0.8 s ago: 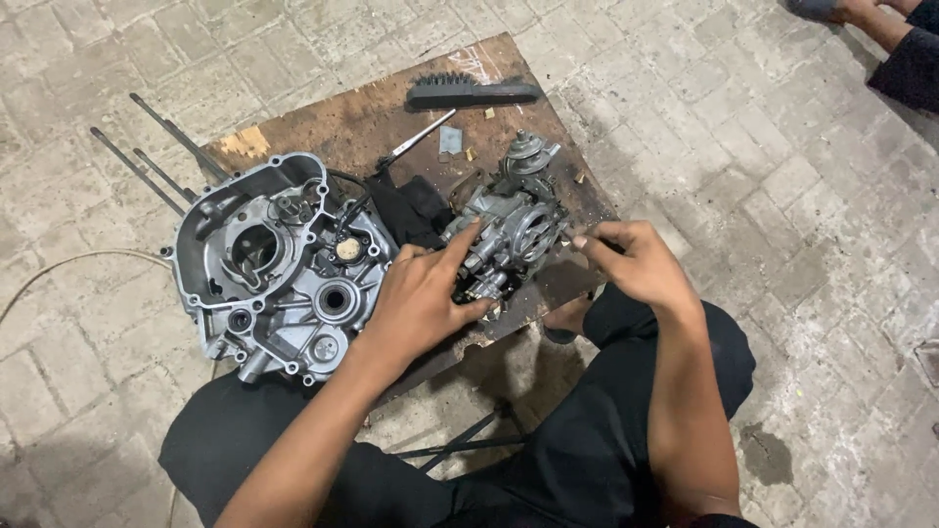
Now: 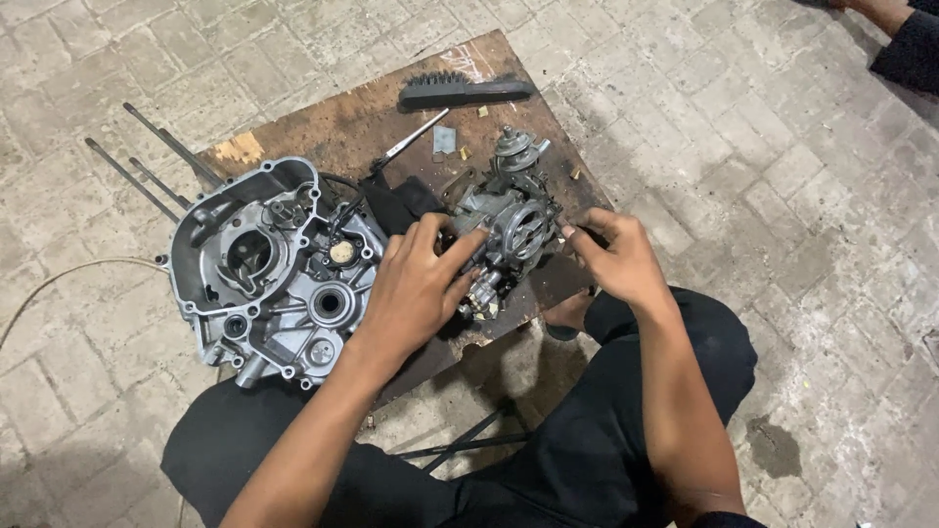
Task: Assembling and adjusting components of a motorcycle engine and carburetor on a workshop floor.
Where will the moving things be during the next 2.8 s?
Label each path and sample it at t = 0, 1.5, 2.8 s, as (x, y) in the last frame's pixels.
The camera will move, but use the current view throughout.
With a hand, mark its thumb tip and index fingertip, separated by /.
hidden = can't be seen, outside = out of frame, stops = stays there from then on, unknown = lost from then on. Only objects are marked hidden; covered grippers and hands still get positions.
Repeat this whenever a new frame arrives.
left hand: (471, 275)/(479, 235) (476, 262)/(466, 227) (489, 293)/(494, 254)

